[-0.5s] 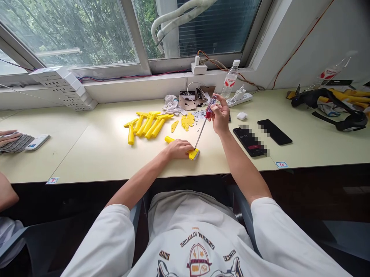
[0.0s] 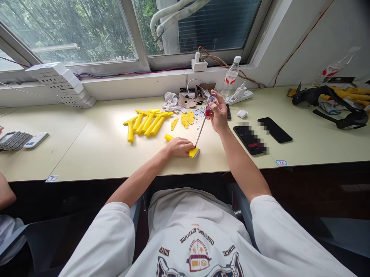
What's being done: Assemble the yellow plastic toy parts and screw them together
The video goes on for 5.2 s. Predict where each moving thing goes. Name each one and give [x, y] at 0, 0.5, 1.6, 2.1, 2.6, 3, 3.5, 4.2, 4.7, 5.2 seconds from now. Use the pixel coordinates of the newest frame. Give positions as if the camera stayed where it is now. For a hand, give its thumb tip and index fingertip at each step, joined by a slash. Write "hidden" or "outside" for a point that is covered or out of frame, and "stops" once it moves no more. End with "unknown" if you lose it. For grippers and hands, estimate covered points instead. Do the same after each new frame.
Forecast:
screwdriver with red and purple handle: [205, 118] [206, 117] [207, 112] [201, 103] [204, 110] stops
yellow plastic T-shaped handle: [183, 146] [183, 145] [180, 136] [176, 128] [179, 132] stops
left hand: [191, 150]/[191, 151] [190, 149]/[191, 150] [190, 141]/[191, 139] [188, 132]/[188, 130] [191, 138]/[190, 136] [190, 137]/[190, 135] [190, 137]/[189, 135] [190, 140]/[190, 137] stops
right hand: [209, 101]/[211, 92] [213, 98]/[212, 94] [214, 101]/[221, 90] [202, 89]/[212, 77] [210, 95]/[213, 89] [209, 97]/[212, 90] [208, 99]/[207, 98] [203, 100]/[205, 97] [203, 100]/[204, 101] [207, 99]/[205, 100]

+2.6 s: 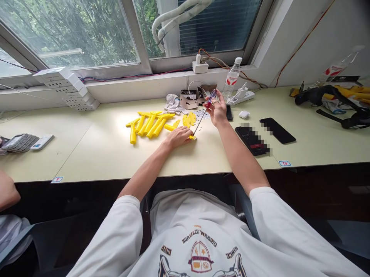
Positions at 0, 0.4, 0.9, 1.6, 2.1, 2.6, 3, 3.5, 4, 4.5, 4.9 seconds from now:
screwdriver with red and purple handle: [205, 111] [204, 110] [204, 112] [202, 112] [202, 111] [204, 113] [206, 112] [212, 108] stops
left hand: [192, 138]/[191, 136] [192, 138]/[192, 136] [191, 137]/[191, 136] [192, 140]/[192, 138] [192, 140]/[191, 138] [190, 140]/[191, 138] [190, 141]/[190, 138] [189, 139]/[190, 137] [185, 139]/[189, 138] [185, 138]/[188, 137] [185, 136]/[185, 133]
right hand: [211, 95]/[214, 89] [210, 98]/[214, 90] [209, 99]/[209, 99] [205, 100]/[207, 98] [205, 101]/[206, 102] [208, 100]/[206, 101] [211, 98]/[211, 102] [222, 94]/[219, 101] [223, 94]/[219, 99] [229, 95]/[225, 102] [223, 98]/[224, 103]

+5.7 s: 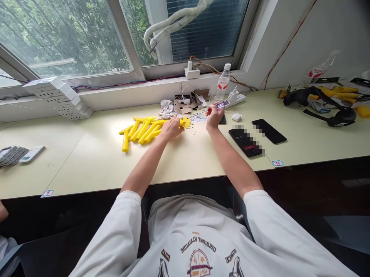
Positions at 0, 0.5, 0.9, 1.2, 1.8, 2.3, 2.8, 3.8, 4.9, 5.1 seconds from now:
screwdriver with red and purple handle: [207, 112] [211, 108] [211, 109] [210, 110] [188, 125] [195, 121] [206, 119] [199, 122] stops
yellow plastic T-shaped handle: [172, 128] [178, 118] [173, 125] [171, 142] [172, 143] [172, 143] [173, 145] stops
left hand: [183, 128]/[181, 125] [187, 120]/[183, 121] [180, 129]/[181, 126] [179, 146]/[184, 138] [179, 146]/[183, 141] [179, 146]/[183, 141] [181, 147]/[182, 145] [182, 149]/[184, 148] stops
right hand: [213, 101]/[214, 106] [219, 99]/[219, 104] [219, 99]/[219, 103] [218, 100]/[218, 104] [190, 129]/[185, 128] [196, 126]/[194, 123] [207, 106]/[211, 102] [199, 110]/[204, 107] [198, 110]/[201, 106] [198, 108]/[200, 104]

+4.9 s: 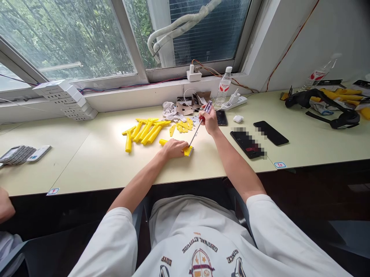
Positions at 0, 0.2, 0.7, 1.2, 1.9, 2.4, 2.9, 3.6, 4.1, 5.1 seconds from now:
right hand: [199, 112]/[203, 108] [200, 110]/[201, 106] [203, 107]/[204, 112] [207, 110]/[205, 107] [203, 110]/[205, 105] [199, 110]/[200, 108] [198, 109]/[199, 110] [199, 113]/[199, 110] [197, 112]/[199, 111] [194, 111]/[197, 113]

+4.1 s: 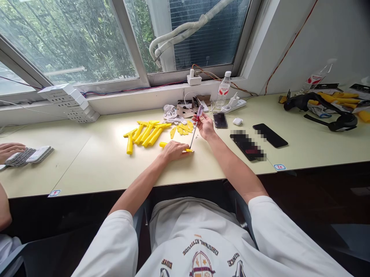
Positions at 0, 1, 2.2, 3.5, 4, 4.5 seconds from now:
screwdriver with red and purple handle: [196, 125] [194, 126] [196, 126] [197, 124] [198, 124] [210, 125]
right hand: [197, 115]/[199, 114] [195, 114]/[197, 116] [198, 112]/[200, 116] [199, 112]/[199, 112] [198, 112]/[201, 114] [206, 115]/[207, 119]

